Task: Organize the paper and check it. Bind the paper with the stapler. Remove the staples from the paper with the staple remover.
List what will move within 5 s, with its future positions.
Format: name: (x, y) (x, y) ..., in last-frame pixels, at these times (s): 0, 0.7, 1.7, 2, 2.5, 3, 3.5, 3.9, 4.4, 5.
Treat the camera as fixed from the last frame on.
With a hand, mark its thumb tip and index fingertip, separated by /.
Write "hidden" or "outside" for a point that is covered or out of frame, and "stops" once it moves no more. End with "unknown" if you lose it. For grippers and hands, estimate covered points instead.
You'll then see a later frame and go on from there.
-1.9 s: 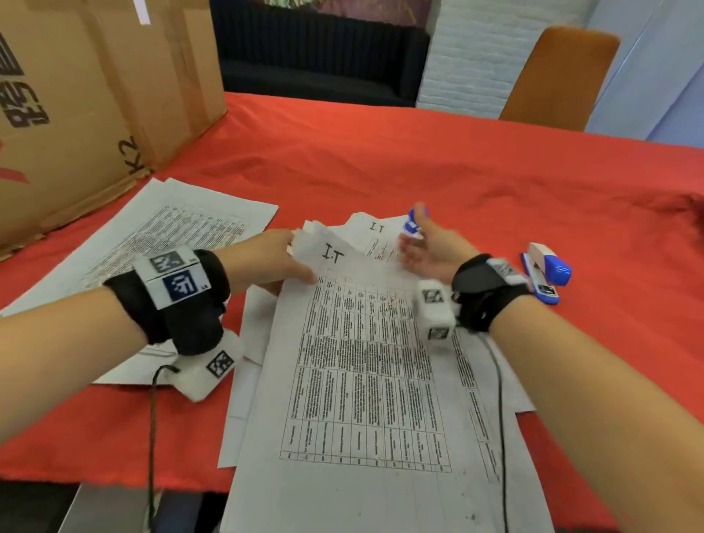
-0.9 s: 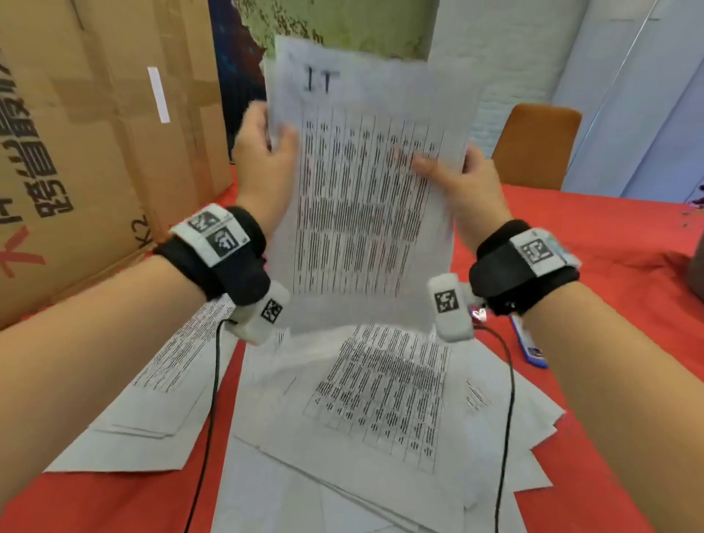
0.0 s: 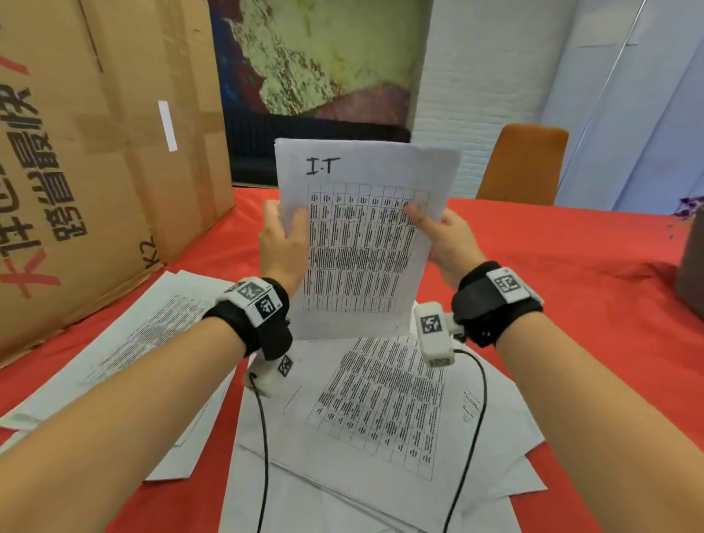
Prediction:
blue and white stapler: (518, 350) (518, 350) (518, 350) (516, 343) (513, 333) (410, 215) (378, 208) (509, 305) hidden hidden
set of printed sheets marked IT: (359, 242) (378, 221) (379, 219) (381, 246) (360, 367) (357, 373) (360, 378) (209, 347) (113, 354) (113, 354)
set of printed sheets marked IT: (380, 401) (380, 401) (380, 401) (380, 401) (380, 401) (380, 401) (380, 401) (380, 401) (380, 401) (385, 423)
left hand: (298, 207)/(302, 208) (320, 190)/(330, 183) (312, 149)/(324, 155) (314, 207)/(324, 218) (327, 282)/(323, 288) (338, 274)/(330, 289) (343, 272)/(337, 292) (194, 268)/(190, 277) (329, 326)/(326, 318) (331, 332)/(332, 334)
right hand: (402, 204)/(401, 207) (399, 204)/(404, 192) (419, 185)/(416, 172) (407, 234)/(408, 224) (500, 318)/(518, 312) (393, 204)/(398, 206) (374, 180)/(372, 216) (506, 297)/(508, 301) (408, 332)/(422, 316) (386, 321)/(394, 321)

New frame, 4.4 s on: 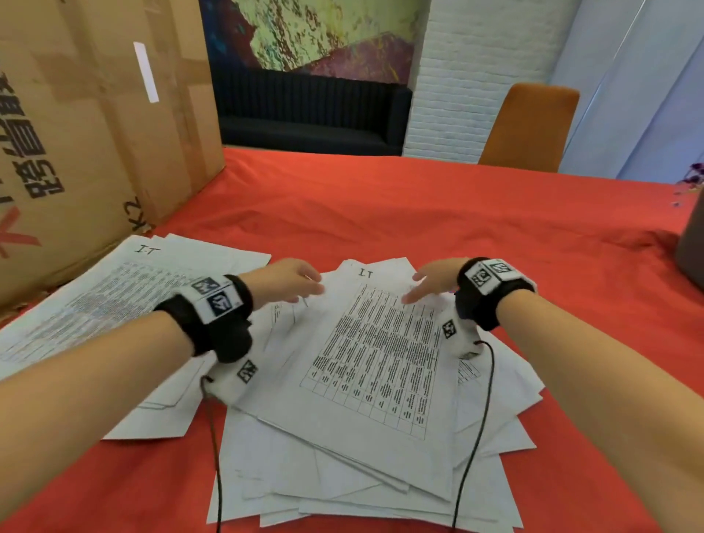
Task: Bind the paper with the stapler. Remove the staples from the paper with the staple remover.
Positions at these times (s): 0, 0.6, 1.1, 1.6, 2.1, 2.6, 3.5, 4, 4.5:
blue staple remover: hidden hidden (457, 290) (434, 254) (309, 309) (301, 322) (313, 310) (328, 294) (335, 275)
set of printed sheets marked IT: (372, 360) (380, 386) (366, 414) (374, 414) (374, 419) (376, 420) (382, 423) (378, 422) (374, 419)
left hand: (323, 291)/(320, 283) (325, 296)/(326, 299) (287, 324)/(299, 323) (294, 326)/(302, 320) (294, 325)/(299, 317) (289, 329)/(296, 322) (304, 334)/(301, 320) (303, 315)/(295, 303) (302, 292)/(315, 298)
right hand: (404, 298)/(419, 282) (382, 287)/(390, 287) (458, 308)/(474, 284) (423, 261)/(439, 266) (313, 323)/(300, 304) (308, 318)/(299, 312) (311, 325)/(306, 313) (327, 303)/(321, 301) (331, 296)/(324, 274)

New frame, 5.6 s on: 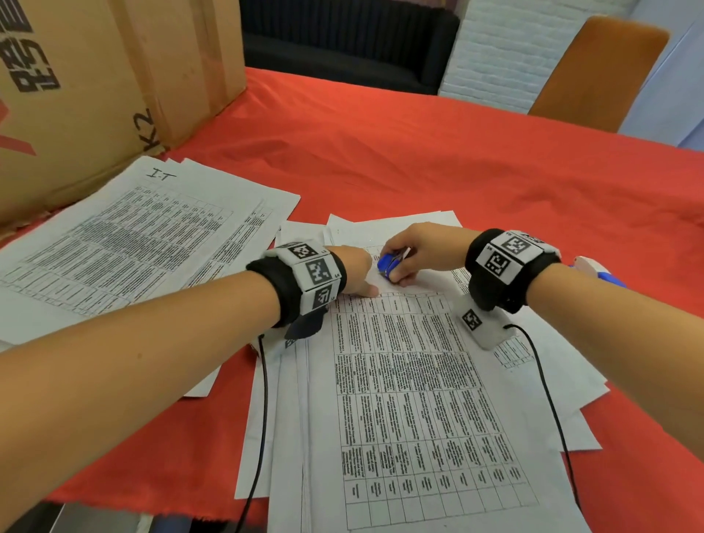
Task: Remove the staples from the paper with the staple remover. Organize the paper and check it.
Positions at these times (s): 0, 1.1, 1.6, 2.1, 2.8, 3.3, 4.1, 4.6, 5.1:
blue staple remover: (391, 264) (373, 228) (394, 278) (434, 264) (441, 252) (520, 293) stops
set of printed sheets marked IT: (418, 396) (393, 398) (393, 398) (393, 398) (383, 394) (371, 190) (493, 36) (442, 111) (456, 50)
left hand: (381, 284)/(355, 275) (191, 333)/(152, 346) (55, 525)/(63, 493) (324, 254)/(305, 252) (332, 302)/(336, 290) (295, 68)/(297, 52) outside (341, 101)/(337, 127) (343, 80)/(345, 58)
right hand: (389, 279)/(382, 269) (377, 200)/(365, 211) (415, 243)/(396, 258) (449, 242)/(412, 250) (439, 234)/(426, 254) (457, 190)/(446, 178) outside (488, 118)/(462, 149) (491, 96)/(491, 85)

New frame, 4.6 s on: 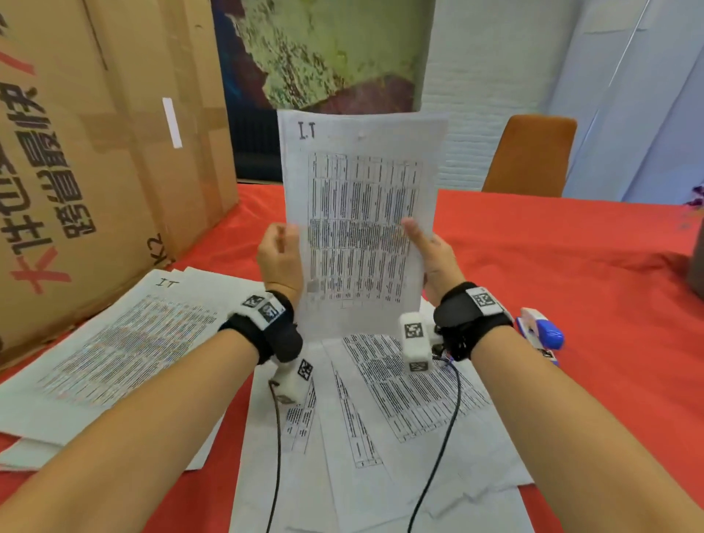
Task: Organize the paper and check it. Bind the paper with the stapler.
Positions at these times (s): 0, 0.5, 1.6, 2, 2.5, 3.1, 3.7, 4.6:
blue and white stapler: (540, 333) (540, 333) (540, 333) (540, 333) (489, 253) (377, 191) (495, 304) (504, 329)
set of printed sheets marked IT: (361, 225) (357, 193) (365, 235) (350, 263) (338, 353) (340, 365) (186, 336) (154, 338)
left hand: (295, 224)/(296, 239) (295, 211)/(296, 196) (302, 201)/(312, 207) (284, 210)/(292, 219) (326, 280)/(319, 295) (345, 277)/(344, 294) (179, 272)/(178, 277) (324, 309)/(320, 306)
right hand: (401, 221)/(399, 238) (399, 207)/(401, 199) (404, 217)/(399, 204) (462, 246)/(468, 258) (479, 254)/(502, 250) (367, 182)/(379, 213) (480, 305)/(504, 308) (476, 367)/(432, 318)

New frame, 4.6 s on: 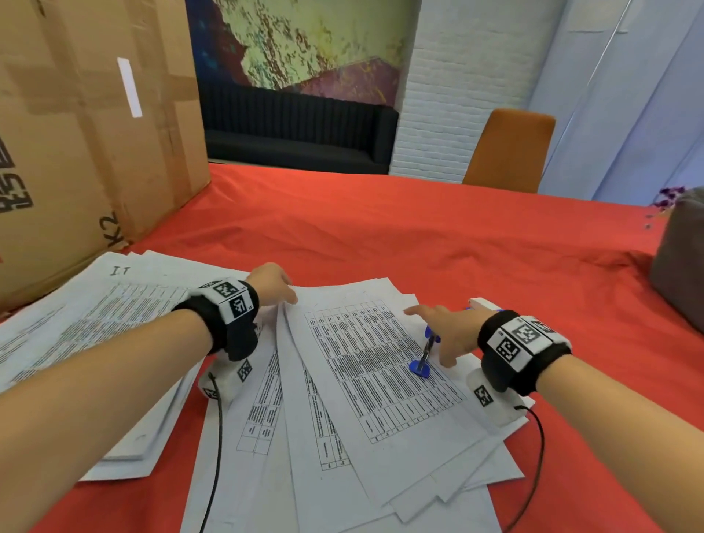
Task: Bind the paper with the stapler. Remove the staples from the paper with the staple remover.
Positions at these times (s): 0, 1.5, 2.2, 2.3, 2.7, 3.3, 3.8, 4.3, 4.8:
blue staple remover: (426, 352) (324, 326) (360, 313) (369, 311) (373, 314) (351, 276) (299, 322) (281, 322) (281, 330)
set of sheets with printed tables: (380, 371) (380, 371) (380, 371) (380, 371) (339, 389) (327, 395) (330, 428) (316, 424) (314, 423)
left hand: (296, 300)/(292, 296) (322, 337)/(328, 329) (293, 294)/(292, 300) (274, 302)/(262, 309) (294, 304)/(286, 296) (276, 275)/(271, 274) (281, 318)/(284, 304) (275, 351)/(277, 339) (278, 342)/(290, 335)
right hand: (450, 362)/(408, 311) (335, 289)/(326, 310) (377, 287)/(353, 307) (386, 289)/(360, 306) (394, 289)/(380, 307) (357, 253)/(349, 269) (305, 334)/(297, 313) (294, 337)/(283, 316) (297, 334)/(287, 324)

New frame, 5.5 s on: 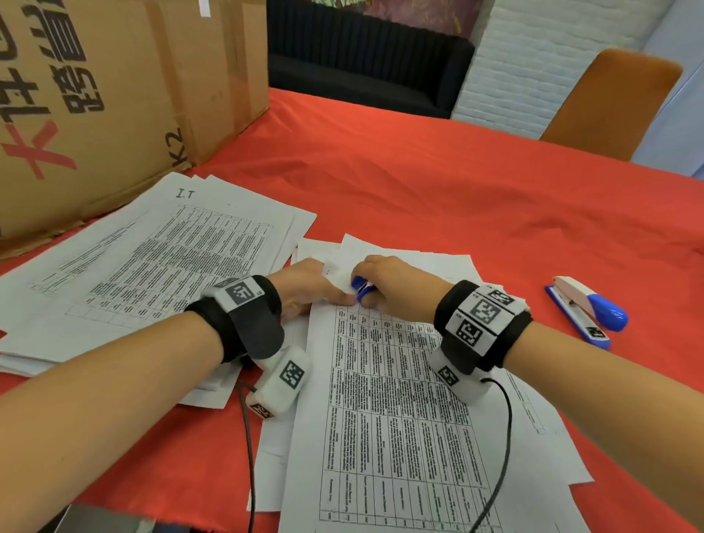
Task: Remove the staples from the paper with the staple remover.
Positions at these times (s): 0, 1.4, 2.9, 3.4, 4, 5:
blue staple remover: (363, 288) (397, 284) (402, 280) (427, 264) (420, 288) (433, 283)
left hand: (356, 307)/(355, 289) (375, 283)/(364, 285) (387, 298)/(363, 287) (394, 280)/(371, 296) (399, 296)/(389, 293) (414, 303)/(388, 289)
right hand: (364, 296)/(354, 284) (404, 290)/(389, 278) (401, 288)/(392, 283) (423, 268)/(414, 264) (426, 297)/(412, 284) (432, 291)/(423, 285)

